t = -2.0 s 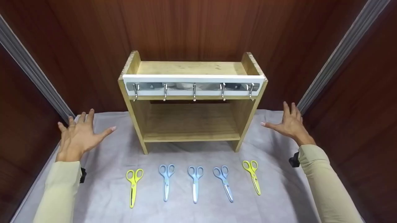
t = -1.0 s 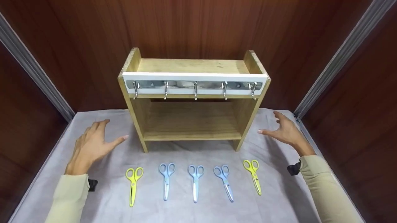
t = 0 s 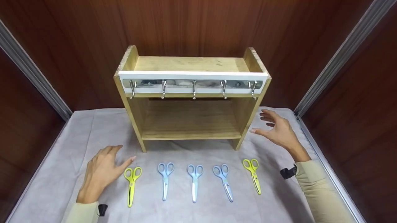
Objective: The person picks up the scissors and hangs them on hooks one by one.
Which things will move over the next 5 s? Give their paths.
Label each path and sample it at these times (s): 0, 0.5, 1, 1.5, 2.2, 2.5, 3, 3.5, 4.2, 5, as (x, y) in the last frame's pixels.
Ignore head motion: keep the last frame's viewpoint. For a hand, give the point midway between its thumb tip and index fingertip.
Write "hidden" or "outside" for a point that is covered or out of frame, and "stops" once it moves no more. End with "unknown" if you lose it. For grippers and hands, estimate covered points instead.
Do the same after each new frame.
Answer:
yellow scissors: (131, 183) (131, 183) (131, 183) (131, 183) (133, 180) (134, 178) (132, 174) (130, 169) (135, 163) (144, 148)
left hand: (131, 149) (132, 159) (135, 169) (137, 175) (135, 174) (133, 174) (138, 174) (136, 175) (143, 156) (156, 143)
right hand: (259, 119) (253, 117) (249, 118) stops

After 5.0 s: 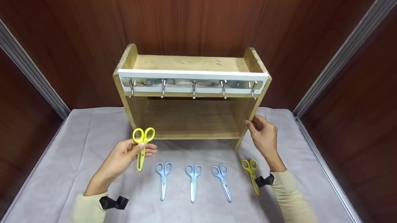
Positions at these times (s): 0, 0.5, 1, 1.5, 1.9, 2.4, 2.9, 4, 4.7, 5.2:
yellow scissors: (142, 147) (144, 134) (141, 121) (138, 113) (138, 111) (138, 111) stops
left hand: (154, 142) (156, 129) (154, 118) (151, 109) (149, 106) (150, 113) (149, 130) (167, 162) (166, 168) (164, 167)

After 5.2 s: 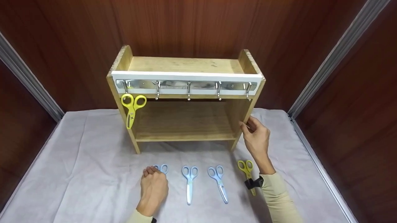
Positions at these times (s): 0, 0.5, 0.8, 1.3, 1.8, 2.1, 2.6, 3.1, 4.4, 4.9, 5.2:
light blue scissors: (160, 175) (159, 172) (158, 168) (153, 162) (153, 158) (157, 154) (155, 140) (159, 130) (163, 113) (161, 113) (161, 111)
left hand: (160, 169) (165, 175) (164, 173) (156, 167) (159, 159) (163, 147) (163, 135) (169, 125) (172, 108) (172, 115) (169, 123)

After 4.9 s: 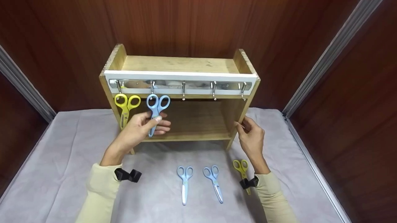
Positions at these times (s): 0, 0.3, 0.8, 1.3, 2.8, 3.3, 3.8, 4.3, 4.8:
light blue scissors: (184, 182) (184, 182) (184, 182) (184, 182) (184, 182) (185, 176) (184, 171) (183, 166) (184, 161)
left hand: (167, 115) (164, 123) (162, 137) (166, 150) (188, 172) (186, 169) (184, 170) (187, 169) (193, 156)

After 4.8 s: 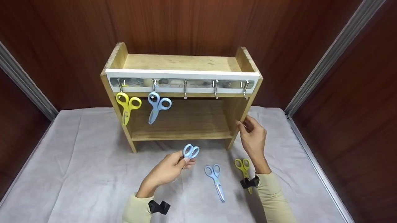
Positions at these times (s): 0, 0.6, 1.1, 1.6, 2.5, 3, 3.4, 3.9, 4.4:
light blue scissors: (186, 160) (183, 144) (185, 132) (188, 123) (188, 113) (186, 113) (186, 110) stops
left hand: (194, 155) (193, 138) (195, 128) (199, 118) (198, 108) (196, 108) (190, 118) (178, 131) (157, 136)
right hand: (242, 116) (242, 116) (241, 116) (241, 116) (241, 116) (241, 116) (241, 116) (241, 118) (240, 133)

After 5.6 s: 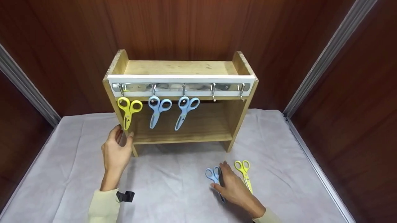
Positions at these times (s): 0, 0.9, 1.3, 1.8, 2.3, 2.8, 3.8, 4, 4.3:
light blue scissors: (216, 182) (216, 182) (213, 177) (212, 172) (210, 166) (211, 154) (218, 120) (220, 116) (217, 113)
right hand: (219, 172) (215, 172) (218, 170) (219, 172) (213, 164) (210, 148) (217, 113) (219, 110) (217, 106)

